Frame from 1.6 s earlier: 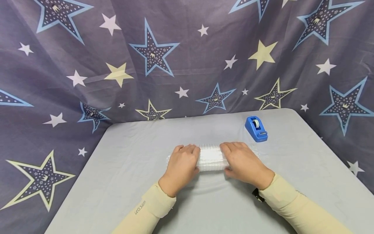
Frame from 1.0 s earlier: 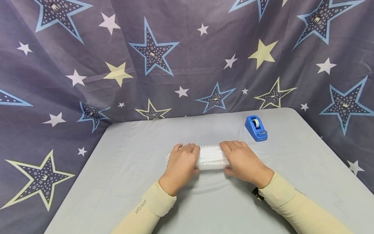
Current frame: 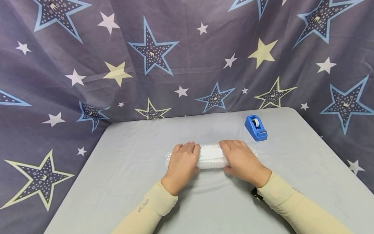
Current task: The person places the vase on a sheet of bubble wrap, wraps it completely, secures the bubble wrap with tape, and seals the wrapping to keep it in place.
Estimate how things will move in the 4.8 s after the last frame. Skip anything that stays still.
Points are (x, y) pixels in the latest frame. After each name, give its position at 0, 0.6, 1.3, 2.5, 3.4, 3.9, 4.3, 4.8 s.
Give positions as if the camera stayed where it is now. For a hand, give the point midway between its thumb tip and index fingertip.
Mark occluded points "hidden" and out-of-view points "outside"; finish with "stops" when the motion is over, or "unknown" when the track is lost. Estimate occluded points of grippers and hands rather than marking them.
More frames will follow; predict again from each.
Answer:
vase rolled in bubble wrap: (212, 156) (212, 156) (212, 166) (212, 165) stops
left hand: (193, 158) (191, 157) (190, 166) (190, 167) (191, 166) stops
right hand: (218, 154) (218, 154) (221, 165) (218, 163) (217, 162) stops

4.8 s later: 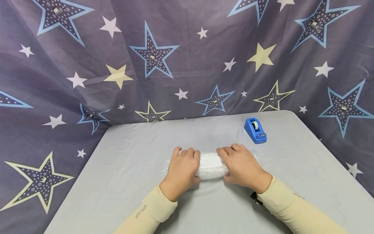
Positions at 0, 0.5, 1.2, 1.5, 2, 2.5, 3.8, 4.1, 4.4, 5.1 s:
left hand: (190, 166) (191, 165) (193, 159) (192, 159) (192, 159) (192, 159) (190, 176) (190, 173) (190, 170) (189, 167)
right hand: (217, 162) (217, 160) (218, 160) (218, 160) (218, 159) (217, 159) (221, 171) (221, 168) (219, 166) (219, 163)

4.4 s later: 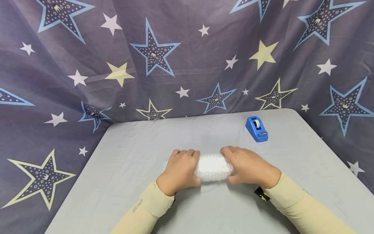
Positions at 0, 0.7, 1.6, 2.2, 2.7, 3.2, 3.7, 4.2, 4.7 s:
vase rolled in bubble wrap: (213, 167) (213, 164) (213, 159) (213, 158) (213, 156) stops
left hand: (191, 169) (190, 166) (191, 159) stops
right hand: (221, 164) (220, 162) (220, 154) (221, 154) (221, 151) (221, 154) (222, 153) (223, 152) (232, 151)

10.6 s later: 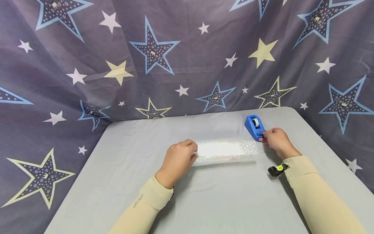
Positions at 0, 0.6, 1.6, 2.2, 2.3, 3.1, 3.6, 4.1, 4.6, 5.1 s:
strip of clear tape: (261, 131) (262, 132) (263, 134) (262, 128) (258, 127) (221, 144) (213, 152) stops
right hand: (258, 135) (259, 135) (258, 136) (258, 127) (255, 126) (219, 145) (209, 154) (210, 155) (210, 156) (214, 157)

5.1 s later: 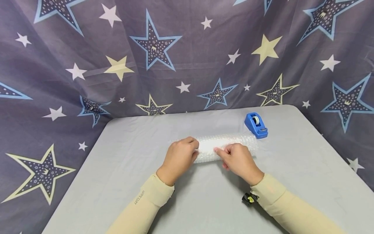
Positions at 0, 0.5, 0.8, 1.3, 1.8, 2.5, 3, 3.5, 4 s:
vase rolled in bubble wrap: (214, 149) (214, 148) (214, 148) (214, 148) (214, 148) (213, 148) (213, 148) (211, 150) (207, 153)
left hand: (191, 151) (191, 150) (191, 150) (191, 150) (191, 148) (193, 128) (198, 136) (194, 143) (192, 146)
right hand: (215, 155) (216, 156) (216, 157) (217, 159) (213, 169) (210, 156) (210, 154) stops

